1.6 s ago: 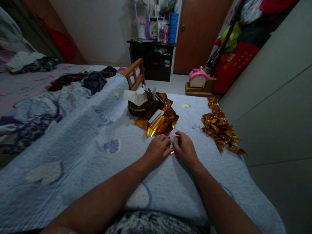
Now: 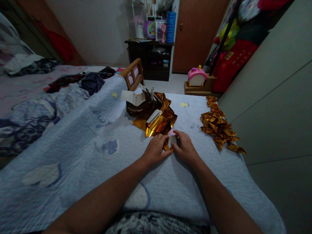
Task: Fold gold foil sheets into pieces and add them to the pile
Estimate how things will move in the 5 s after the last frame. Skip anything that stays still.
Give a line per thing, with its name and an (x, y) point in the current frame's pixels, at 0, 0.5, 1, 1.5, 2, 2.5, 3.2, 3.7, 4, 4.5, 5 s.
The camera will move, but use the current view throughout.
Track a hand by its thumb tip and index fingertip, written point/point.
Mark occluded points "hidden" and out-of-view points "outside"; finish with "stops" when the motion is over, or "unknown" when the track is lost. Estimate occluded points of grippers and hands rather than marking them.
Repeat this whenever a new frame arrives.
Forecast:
right hand: (173, 144)/(172, 132) (174, 141)/(173, 137) (176, 140)/(173, 140) (175, 140)/(172, 142) (174, 141)/(171, 143) stops

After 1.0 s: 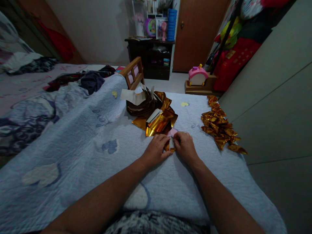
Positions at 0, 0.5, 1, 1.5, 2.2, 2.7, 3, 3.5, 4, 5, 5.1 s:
right hand: (176, 140)/(173, 139) (175, 140)/(172, 141) (174, 141)/(171, 143) (173, 141)/(169, 142) (172, 141)/(169, 142) (173, 144)/(169, 143) (173, 144)/(169, 143) (174, 145)/(169, 142) (174, 145)/(170, 143) (179, 142)/(178, 147) (179, 141)/(177, 144)

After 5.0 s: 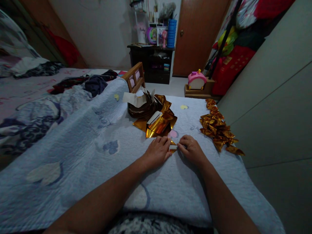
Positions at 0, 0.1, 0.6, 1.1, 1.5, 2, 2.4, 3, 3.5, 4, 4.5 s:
small gold foil sheet: (173, 147) (173, 147) (172, 149) (172, 150) (173, 150) (174, 149) (173, 147) (170, 146) (169, 144) stops
left hand: (172, 154)/(173, 142) (171, 154)/(173, 142) (170, 155)/(171, 151) (175, 160)/(171, 155) (174, 157)/(172, 155) (175, 155)/(176, 156) (173, 153)/(173, 154) (169, 153)/(170, 153) (169, 153)/(169, 153) (168, 150)/(169, 150) (164, 147)/(168, 147)
right hand: (179, 144)/(178, 148) (178, 143)/(177, 145) (176, 145)/(173, 146) (176, 147)/(173, 147) (175, 145)/(172, 146) (174, 144)/(169, 141) (172, 144)/(169, 144) (171, 145)/(170, 145) (173, 146)/(169, 144) (173, 145)/(170, 144) (176, 148)/(168, 143)

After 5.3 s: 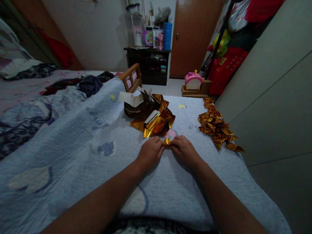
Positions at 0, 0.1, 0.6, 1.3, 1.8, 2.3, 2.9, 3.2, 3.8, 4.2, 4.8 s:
left hand: (164, 147)/(164, 148) (164, 147)/(163, 147) (163, 145)/(162, 147) (163, 145)/(162, 147) (163, 144)/(162, 147) (165, 144)/(163, 147) (166, 143)/(164, 145) (165, 143)/(164, 141) (167, 143)/(166, 143) (168, 143)/(166, 149) (169, 145)/(166, 150)

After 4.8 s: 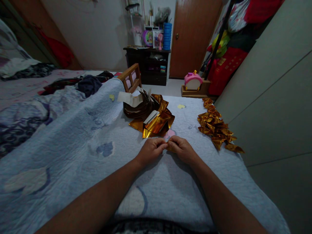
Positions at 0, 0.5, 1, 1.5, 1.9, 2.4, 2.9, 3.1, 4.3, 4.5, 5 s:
small gold foil sheet: (167, 146) (169, 147) (168, 147) (166, 146) (166, 147) (164, 141) (167, 144) (168, 140) stops
left hand: (168, 145)/(166, 151) (167, 143)/(165, 150) (167, 144)/(164, 150) (166, 141)/(165, 146) (167, 142)/(165, 149) (162, 135)/(160, 143) (168, 141)/(166, 146) (168, 142)/(164, 146) (165, 139)/(159, 145) (165, 140)/(159, 146) (167, 139)/(162, 147)
right hand: (169, 143)/(168, 147) (169, 143)/(169, 147) (168, 144)/(170, 151) (168, 145)/(170, 152) (166, 145)/(168, 152) (169, 145)/(173, 152) (167, 145)/(171, 150) (170, 143)/(171, 147) (173, 142)/(175, 137) (171, 146)/(170, 139) (170, 145)/(171, 143)

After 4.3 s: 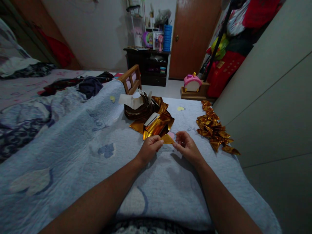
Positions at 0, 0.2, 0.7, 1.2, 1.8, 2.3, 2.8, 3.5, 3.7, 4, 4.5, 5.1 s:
small gold foil sheet: (167, 140) (167, 141) (167, 141) (166, 142) (166, 143) (166, 144) (167, 147) (167, 151) (167, 151) (167, 152) (168, 149) (168, 149)
left hand: (165, 141)/(159, 147) (165, 142)/(159, 148) (167, 141)/(162, 148) (166, 143)/(162, 140) (168, 147)/(167, 142) (168, 148)/(164, 146) (167, 149)/(168, 139) (166, 147)/(165, 145) (167, 147)/(165, 145) (167, 148)/(165, 147) (168, 150)/(167, 145) (167, 147)/(164, 143)
right hand: (172, 144)/(175, 139) (170, 147)/(170, 141) (170, 147)/(171, 145) (171, 145)/(171, 148) (168, 146)/(168, 143) (167, 147)/(167, 144) (167, 147)/(168, 144) (167, 149)/(166, 147) (167, 150)/(166, 147) (166, 150)/(166, 149) (167, 149)/(168, 148) (163, 157)/(163, 146)

